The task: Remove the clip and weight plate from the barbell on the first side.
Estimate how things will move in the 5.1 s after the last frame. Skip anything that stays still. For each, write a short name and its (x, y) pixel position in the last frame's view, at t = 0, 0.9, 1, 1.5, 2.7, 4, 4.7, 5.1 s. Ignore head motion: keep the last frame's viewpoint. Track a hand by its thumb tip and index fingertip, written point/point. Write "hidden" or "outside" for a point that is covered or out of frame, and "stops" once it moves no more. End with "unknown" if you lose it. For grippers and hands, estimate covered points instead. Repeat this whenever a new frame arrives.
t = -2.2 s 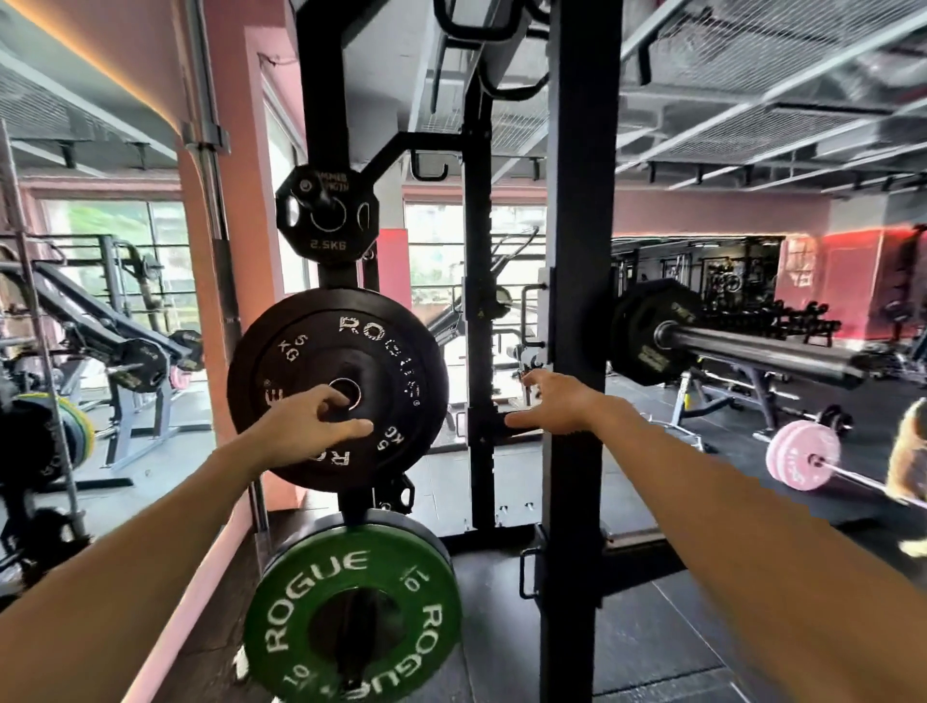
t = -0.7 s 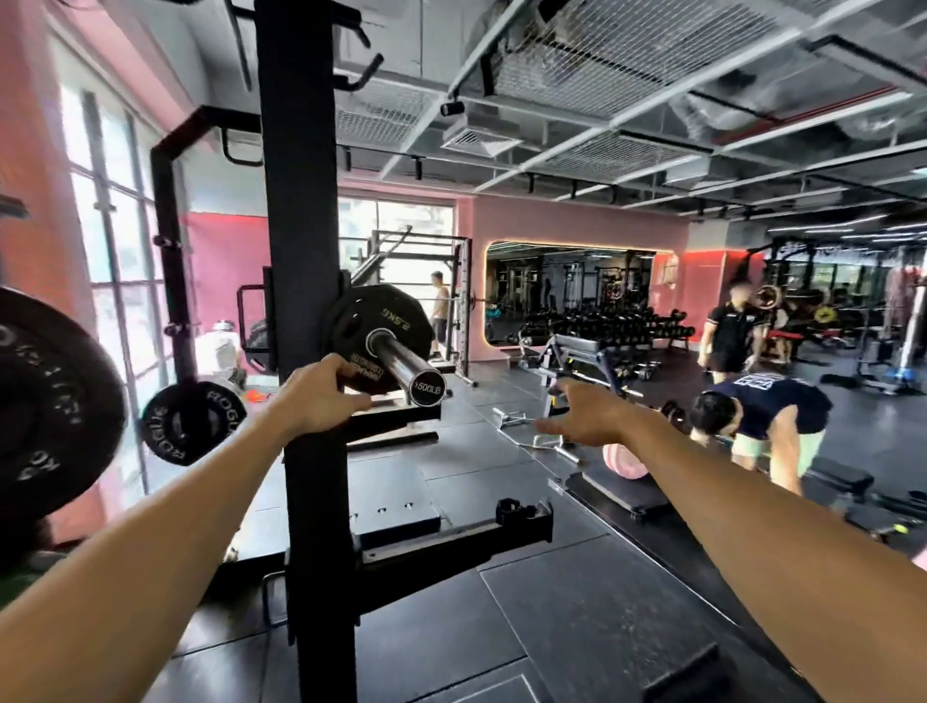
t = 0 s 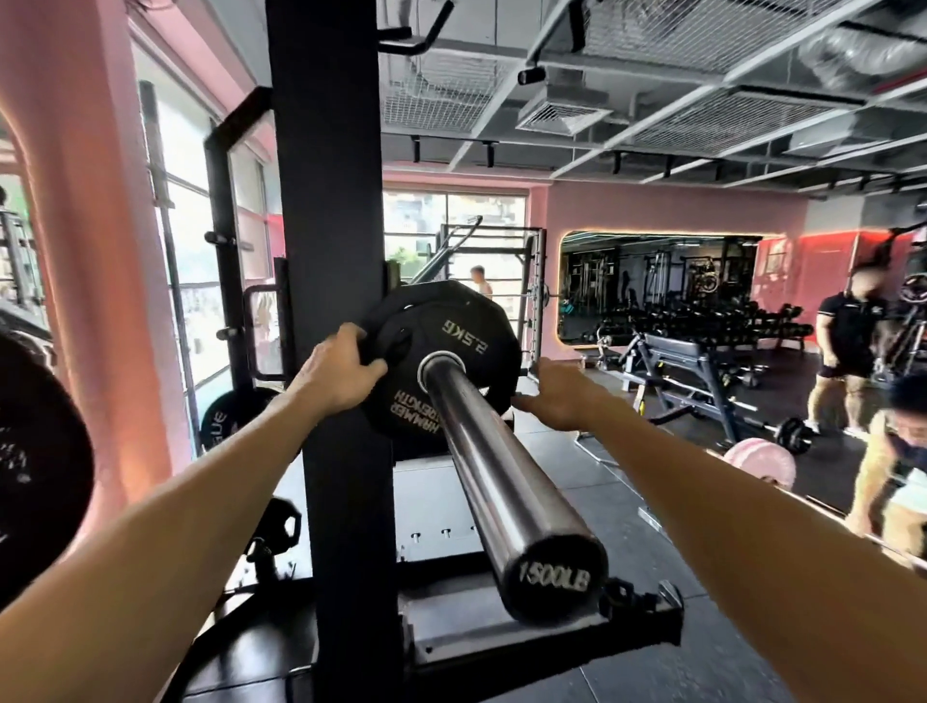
black 2.5 kg Hammer Strength plate: (442, 371) (449, 392) (454, 402) (520, 511) hidden outside outside outside
left hand: (384, 362)/(361, 336) (389, 377)/(374, 360) (392, 377)/(367, 371) (401, 478)/(344, 473) unknown
right hand: (513, 397)/(531, 375) (516, 389)/(524, 363) (527, 399)/(535, 372) (660, 508)/(646, 445) unknown

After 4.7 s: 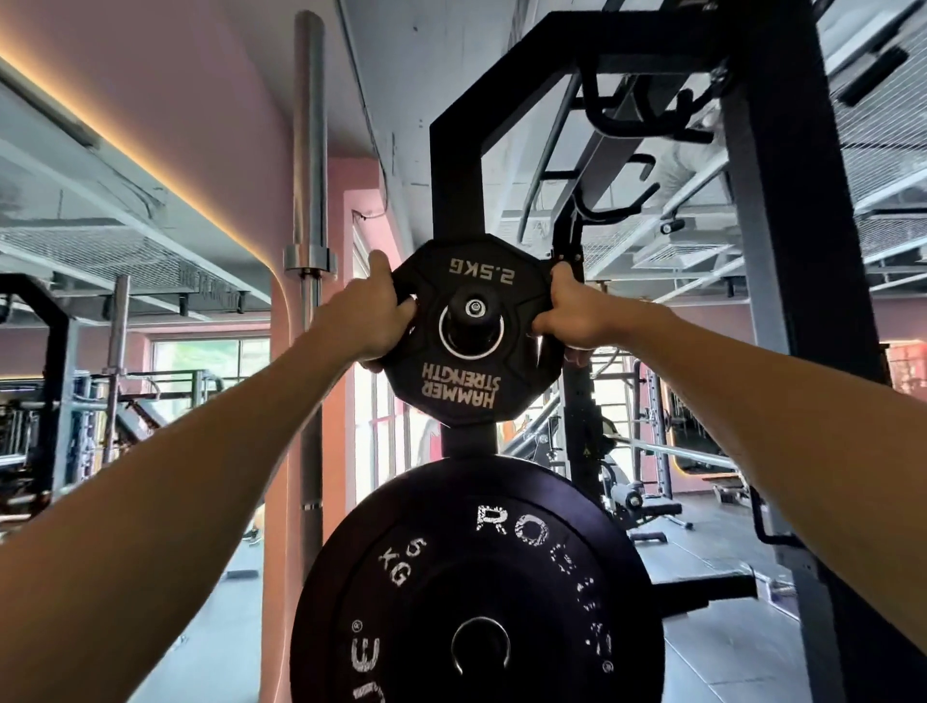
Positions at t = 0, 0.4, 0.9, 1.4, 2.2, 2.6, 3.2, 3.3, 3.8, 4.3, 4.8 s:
left hand: (413, 296)/(390, 286) (418, 317)/(402, 304) (411, 394)/(395, 395) (503, 670)/(442, 595) unknown
right hand: (532, 332)/(543, 303) (525, 339)/(533, 299) (515, 403)/(543, 379) (631, 642)/(635, 568) unknown

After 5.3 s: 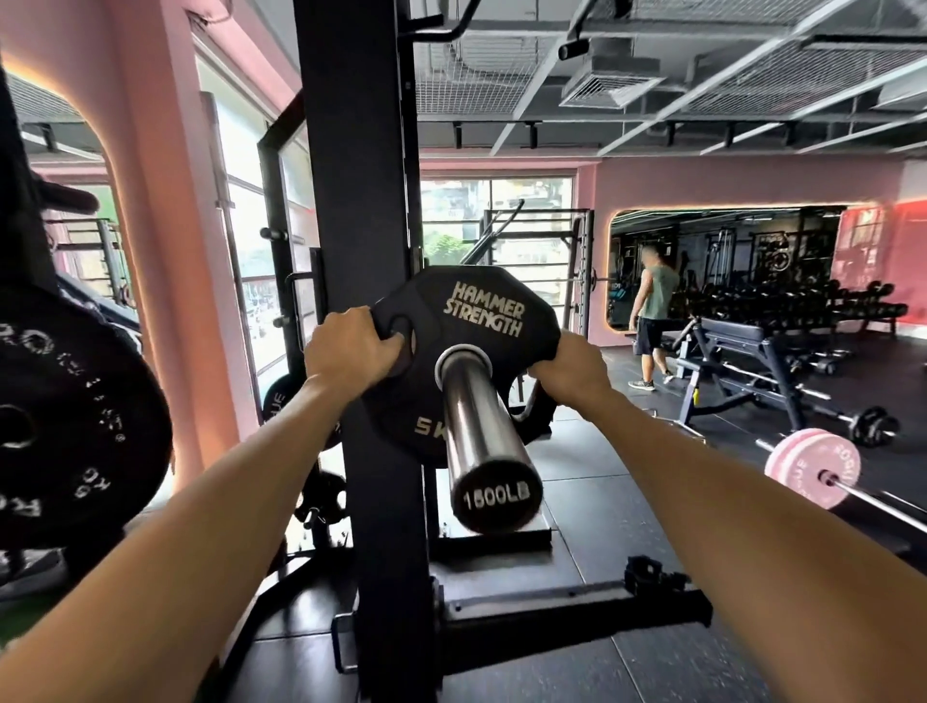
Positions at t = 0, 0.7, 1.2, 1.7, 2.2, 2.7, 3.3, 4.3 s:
black 5 kg Hammer Strength plate: (462, 365) (485, 515) outside hidden outside outside outside outside
left hand: (398, 330)/(371, 335) (272, 447)/(233, 456) unknown
right hand: (538, 368)/(538, 360) (664, 518)/(658, 480) outside unknown

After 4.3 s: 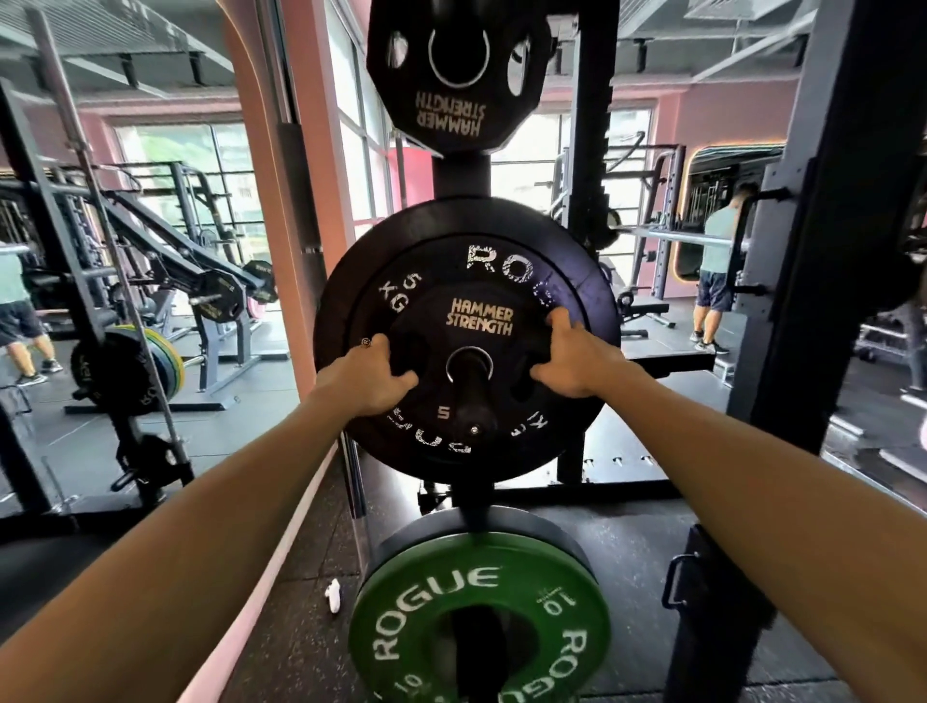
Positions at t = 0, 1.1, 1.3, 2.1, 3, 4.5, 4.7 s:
left hand: (419, 373)/(387, 361) outside/(809, 659) unknown
right hand: (531, 372)/(551, 322) outside unknown

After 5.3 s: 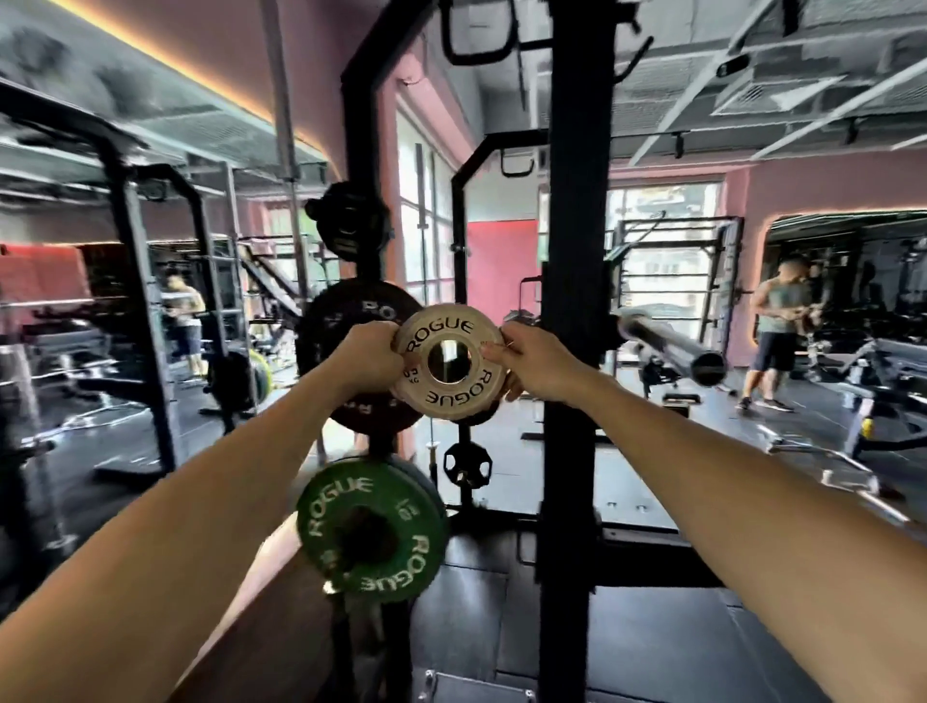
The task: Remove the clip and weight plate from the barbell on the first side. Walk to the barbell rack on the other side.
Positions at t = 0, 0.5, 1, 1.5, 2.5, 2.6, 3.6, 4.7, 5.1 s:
small white Rogue plate: (449, 361) (199, 363) (238, 334) (304, 253) (354, 222) (357, 222) hidden hidden hidden
left hand: (419, 352)/(403, 353) (144, 373)/(146, 363) (200, 330)/(201, 327) (278, 244)/(278, 242) (339, 213)/(326, 208) (342, 212)/(331, 207) (433, 424)/(435, 418) outside outside
right hand: (482, 347)/(495, 358) (218, 348)/(233, 358) (255, 321)/(266, 330) (314, 241)/(326, 248) (361, 214)/(376, 231) (363, 215)/(377, 231) (446, 412)/(462, 418) outside outside

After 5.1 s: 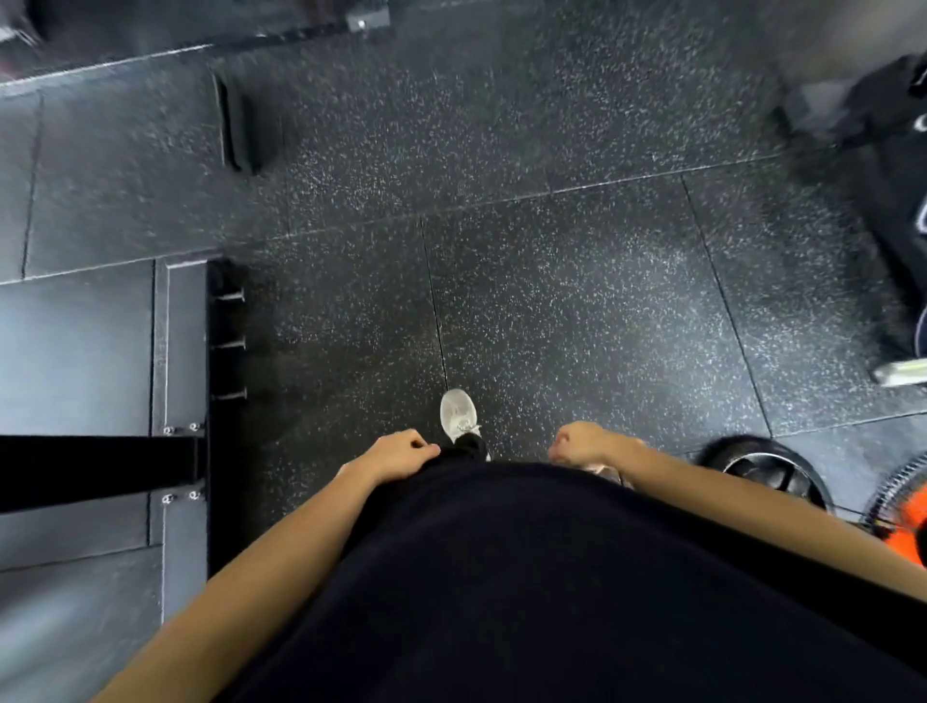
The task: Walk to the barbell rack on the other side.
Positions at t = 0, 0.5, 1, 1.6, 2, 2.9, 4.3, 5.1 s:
left hand: (436, 440)/(425, 445) (401, 258)/(389, 270) (358, 103)/(353, 130) (196, 36)/(202, 67) (77, 27)/(95, 59) outside outside outside
right hand: (546, 442)/(558, 451) (502, 226)/(513, 240) (439, 46)/(450, 59) outside outside outside outside outside

